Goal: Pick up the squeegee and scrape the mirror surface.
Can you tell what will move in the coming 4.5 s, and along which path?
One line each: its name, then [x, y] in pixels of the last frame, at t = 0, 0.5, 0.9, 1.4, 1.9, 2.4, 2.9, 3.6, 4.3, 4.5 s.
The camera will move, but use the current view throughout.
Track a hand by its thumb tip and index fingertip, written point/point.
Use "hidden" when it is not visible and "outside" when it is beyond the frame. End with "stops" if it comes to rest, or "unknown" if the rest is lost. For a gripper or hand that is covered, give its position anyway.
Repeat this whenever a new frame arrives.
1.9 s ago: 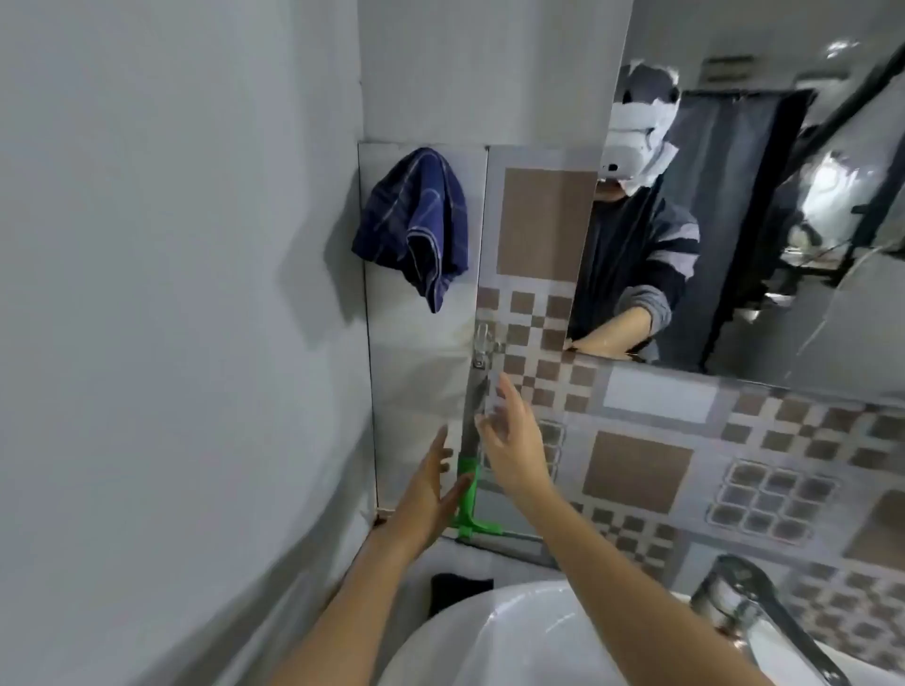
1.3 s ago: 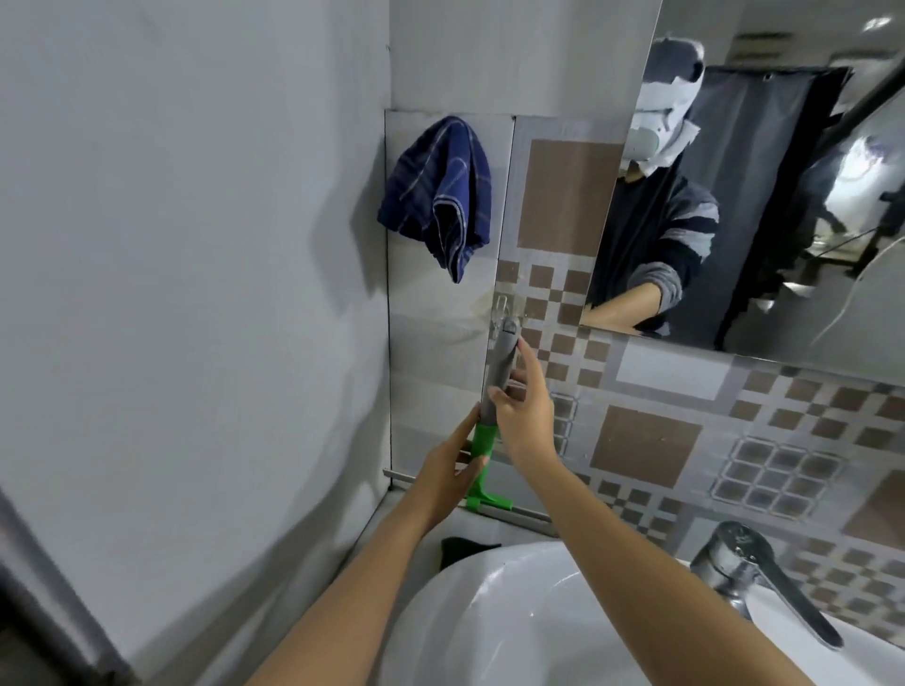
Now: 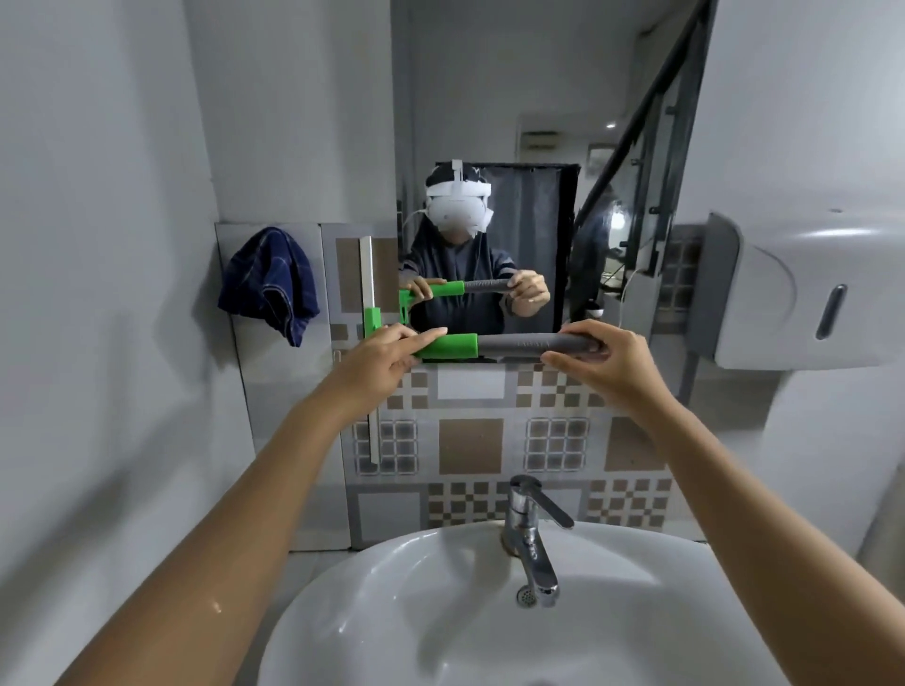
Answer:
green and gray squeegee: [455, 347] [500, 341] [512, 246] [501, 12] outside outside outside [660, 49] [613, 111] [587, 121]
left hand: [411, 355]/[441, 317] [459, 338]/[487, 304] [477, 254]/[484, 211] [489, 181]/[459, 141] [464, 210]/[431, 165] [464, 210]/[429, 164] [487, 212]/[453, 166] [466, 212]/[432, 160] [460, 224]/[431, 167] [455, 230]/[431, 171]
right hand: [543, 358]/[552, 341] [530, 364]/[526, 342] [526, 260]/[520, 223] [527, 18]/outside outside outside [673, 11]/outside [677, 88]/[677, 61] [605, 144]/[619, 142] [574, 147]/[580, 161]

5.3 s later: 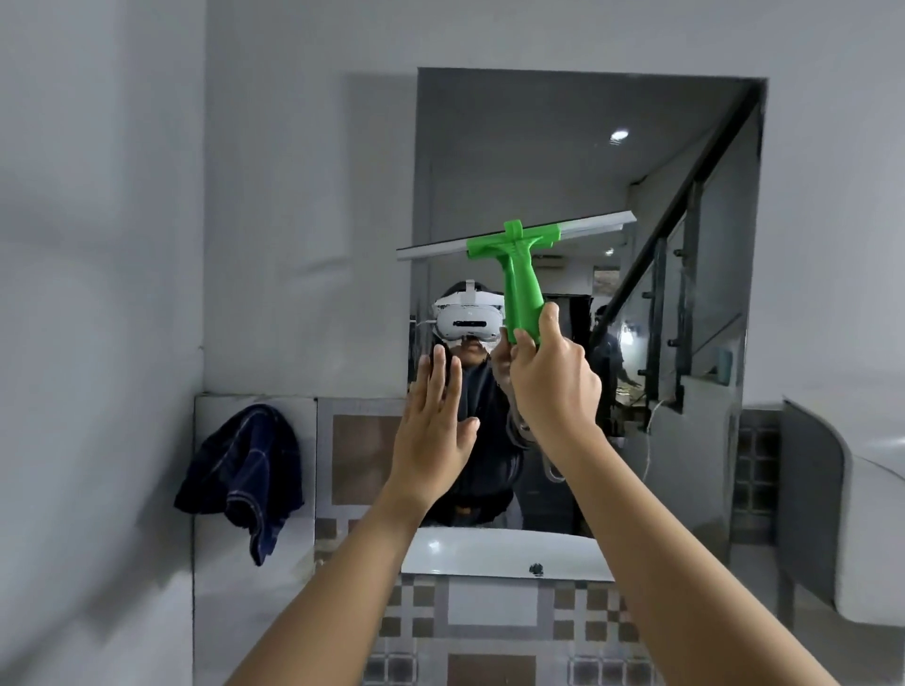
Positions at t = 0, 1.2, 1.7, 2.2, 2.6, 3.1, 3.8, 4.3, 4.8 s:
green and gray squeegee: [522, 287] [550, 331] [578, 336] [638, 347] [657, 363] [706, 431] [647, 496] [559, 496] [510, 475]
left hand: [475, 418]/[451, 358] [481, 455]/[442, 408] [481, 458]/[441, 408] [486, 455]/[443, 405] [490, 456]/[442, 405] [482, 459]/[437, 408] [473, 466]/[439, 409] [454, 485]/[437, 423] [450, 511]/[429, 454]
right hand: [528, 326]/[553, 297] [569, 363]/[579, 319] [608, 358]/[605, 309] [681, 370]/[670, 321] [702, 400]/[698, 350] [723, 475]/[736, 428] [629, 526]/[640, 526] [530, 509]/[537, 512] [480, 499]/[506, 489]

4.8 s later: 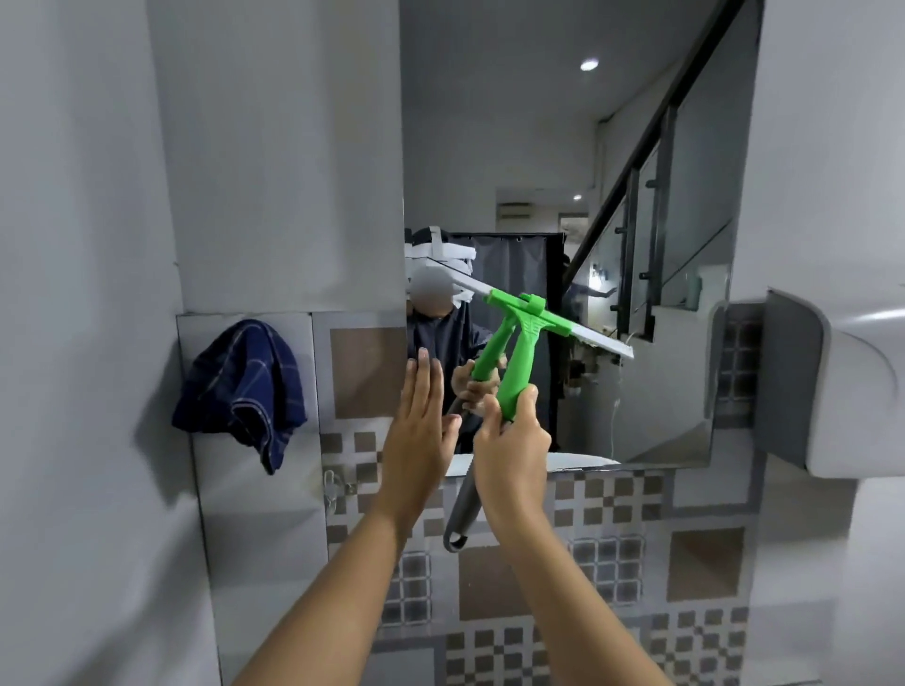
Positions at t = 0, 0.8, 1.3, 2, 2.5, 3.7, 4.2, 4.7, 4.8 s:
green and gray squeegee: [518, 371] [527, 372] [558, 369] [639, 364] [695, 374] [588, 477] [513, 504] [518, 507] [526, 505]
left hand: [457, 416]/[433, 362] [475, 452]/[435, 401] [479, 452]/[430, 419] [481, 438]/[433, 402] [454, 297]/[423, 257] [448, 304]/[421, 246] [441, 330]/[420, 275] [451, 363]/[421, 311] [451, 372]/[420, 320]
right hand: [490, 393]/[513, 386] [535, 415]/[562, 369] [577, 399]/[586, 347] [682, 398]/[667, 349] [724, 404]/[725, 358] [563, 496]/[557, 509] [499, 539]/[529, 510] [513, 547]/[539, 507] [526, 549]/[545, 508]

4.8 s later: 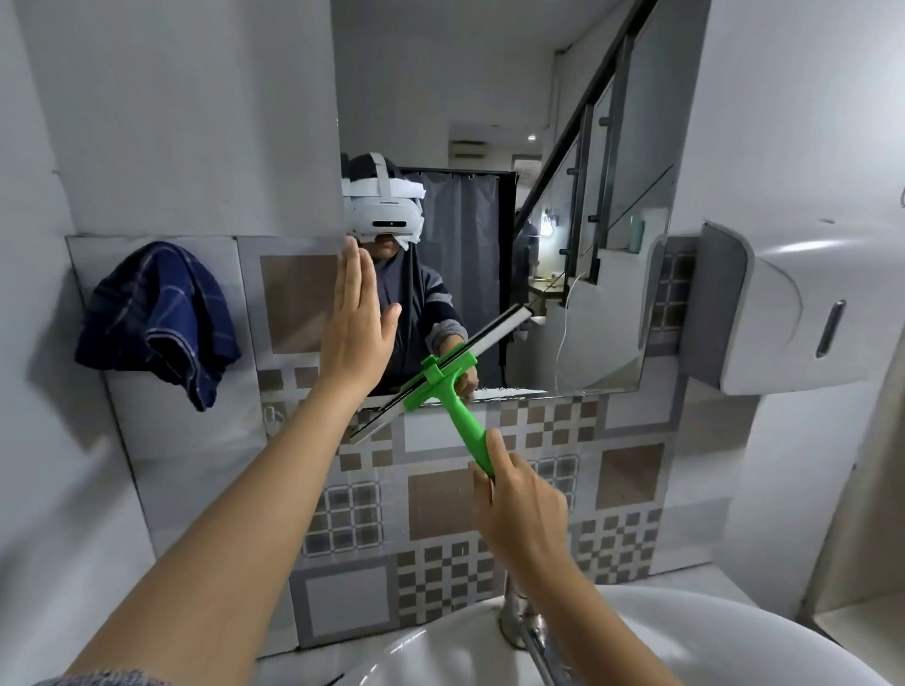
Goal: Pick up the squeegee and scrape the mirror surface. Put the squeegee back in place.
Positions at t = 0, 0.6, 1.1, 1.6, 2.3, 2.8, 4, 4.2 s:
green and gray squeegee: [470, 429] [582, 429] [638, 467] [630, 492] [532, 415] [390, 429] [267, 575] [271, 576]
left hand: [394, 301]/[358, 245] [408, 320]/[363, 279] [429, 348]/[386, 300] [596, 475]/[589, 395] [503, 444]/[496, 401] [385, 478]/[377, 446] [280, 616]/[268, 580] [289, 615]/[270, 580]
right hand: [469, 468]/[488, 431] [589, 469]/[600, 429] [645, 494]/[653, 473] [648, 522]/[638, 467] [565, 410]/[571, 343] [384, 372]/[417, 327] [259, 568]/[279, 506] [262, 571]/[282, 508]

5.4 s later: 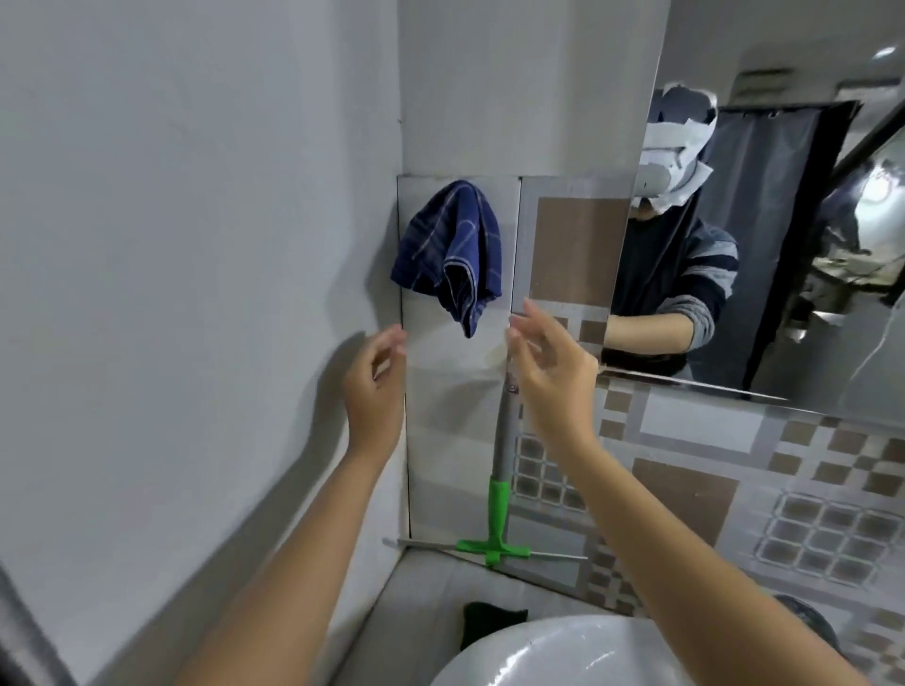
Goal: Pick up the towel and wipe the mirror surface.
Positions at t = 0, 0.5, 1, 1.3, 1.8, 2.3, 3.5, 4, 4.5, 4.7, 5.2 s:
blue plaid towel: [451, 252] [465, 262] [580, 231] [724, 329] outside outside outside outside outside outside [743, 82]
left hand: [405, 352]/[410, 334] [442, 218]/[451, 191] [546, 174]/[560, 124] [712, 267]/[715, 246] outside outside outside [753, 139]/[742, 43] [739, 186]/[723, 102] [725, 223]/[709, 146] [692, 319]/[661, 256]
right hand: [510, 335]/[523, 303] [492, 242]/[476, 240] [639, 136]/[606, 131] [803, 240]/[767, 221] outside outside outside outside outside outside [668, 140]/[679, 65]

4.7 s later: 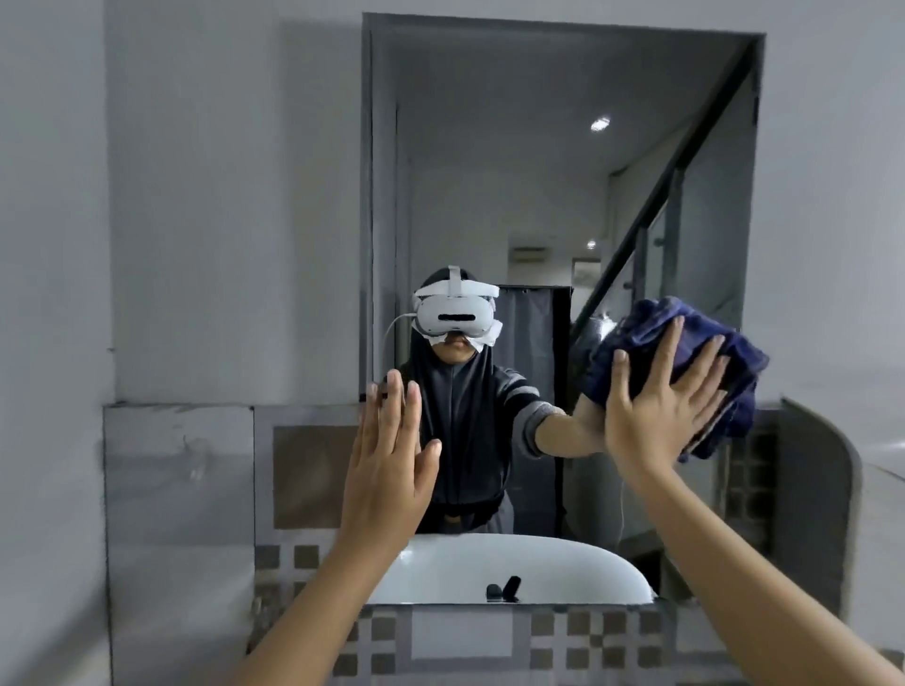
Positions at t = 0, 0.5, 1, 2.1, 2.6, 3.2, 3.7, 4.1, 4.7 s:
blue plaid towel: [676, 375] [427, 334] [564, 348] [479, 438] [417, 472] [673, 561] [475, 560] [442, 574] [416, 576]
left hand: [437, 442]/[410, 381] [431, 527]/[395, 469] [432, 496]/[397, 439] [393, 372]/[382, 317] [394, 372]/[383, 319] [403, 394]/[386, 342] [387, 462]/[378, 411] [362, 563]/[364, 543] [364, 537]/[369, 522]
right hand: [620, 349]/[678, 315] [377, 376]/[376, 319] [517, 397]/[502, 341] [410, 455]/[439, 401] [371, 524]/[364, 471] [617, 550]/[670, 519] [406, 565]/[435, 520] [379, 591]/[395, 544] [375, 639]/[391, 570]

